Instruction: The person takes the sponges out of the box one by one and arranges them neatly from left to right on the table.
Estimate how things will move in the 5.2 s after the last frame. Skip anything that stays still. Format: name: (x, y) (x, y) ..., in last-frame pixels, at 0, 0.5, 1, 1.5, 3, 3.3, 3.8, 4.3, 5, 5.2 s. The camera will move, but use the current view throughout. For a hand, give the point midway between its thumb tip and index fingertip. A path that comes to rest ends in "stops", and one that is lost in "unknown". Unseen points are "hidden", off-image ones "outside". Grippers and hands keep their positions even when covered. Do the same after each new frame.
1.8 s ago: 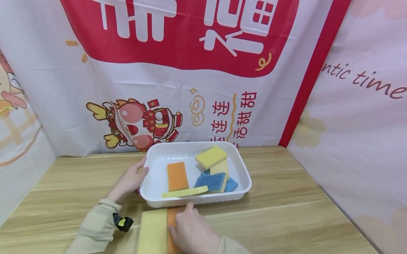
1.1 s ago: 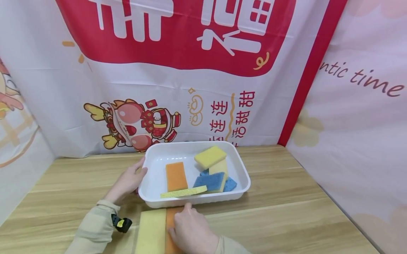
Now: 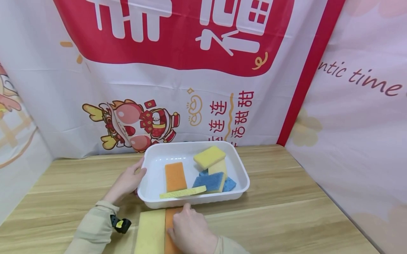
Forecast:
right hand: (174, 228) (173, 227) (172, 224) (179, 175) (169, 196) (170, 198) (171, 198) (173, 195) (175, 190) (175, 191)

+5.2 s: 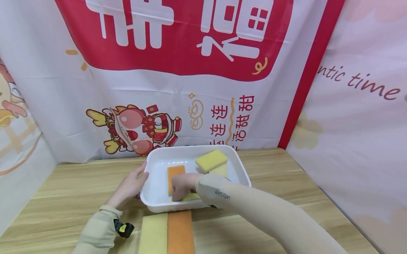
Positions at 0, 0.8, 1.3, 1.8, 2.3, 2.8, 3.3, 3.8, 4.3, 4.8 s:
pale yellow speckled sponge: (188, 196) (185, 196) (187, 195) (190, 190) (192, 192) (196, 197) (198, 207) (205, 215) (206, 231) (207, 231)
right hand: (177, 195) (174, 194) (175, 190) (182, 187) (186, 189) (191, 192) (194, 200) (200, 204) (201, 217) (202, 221)

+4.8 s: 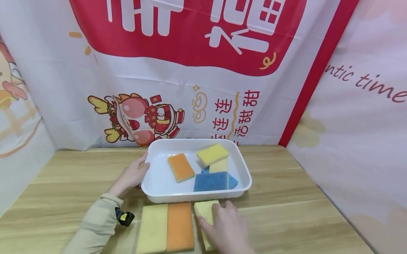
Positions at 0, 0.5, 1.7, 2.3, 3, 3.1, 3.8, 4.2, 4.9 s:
right hand: (204, 215) (202, 218) (203, 221) (200, 222) (200, 221) (200, 222) (201, 222) (201, 222) (196, 196)

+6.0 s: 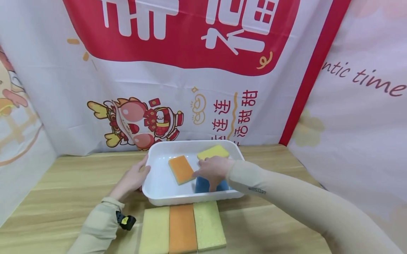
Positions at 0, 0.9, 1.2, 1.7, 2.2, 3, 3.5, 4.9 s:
yellow scouring sponge: (213, 153) (193, 159) (191, 171) stops
right hand: (197, 186) (201, 190) (202, 189) (205, 188) (205, 189) (204, 189) (205, 190) (203, 180)

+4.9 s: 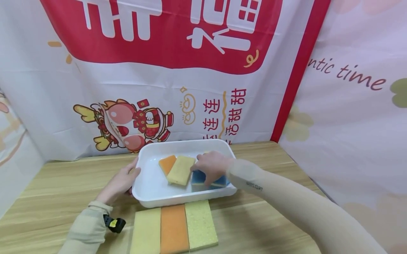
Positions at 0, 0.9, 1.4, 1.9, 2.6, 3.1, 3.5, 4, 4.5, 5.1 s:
blue-topped scouring sponge: (209, 179) (209, 174) (211, 182) (210, 189) (212, 195) (217, 199) (221, 204) (225, 215) (226, 221) (226, 217)
right hand: (194, 179) (195, 168) (196, 176) (195, 181) (198, 186) (207, 186) (211, 192) (214, 201) (215, 207) (216, 202)

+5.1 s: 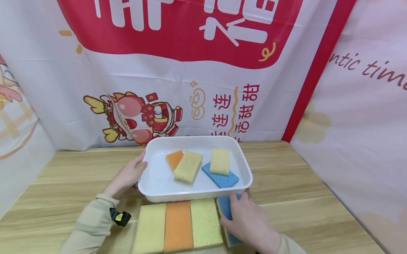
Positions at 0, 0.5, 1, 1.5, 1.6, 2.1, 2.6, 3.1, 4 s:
right hand: (224, 203) (222, 206) (222, 208) stops

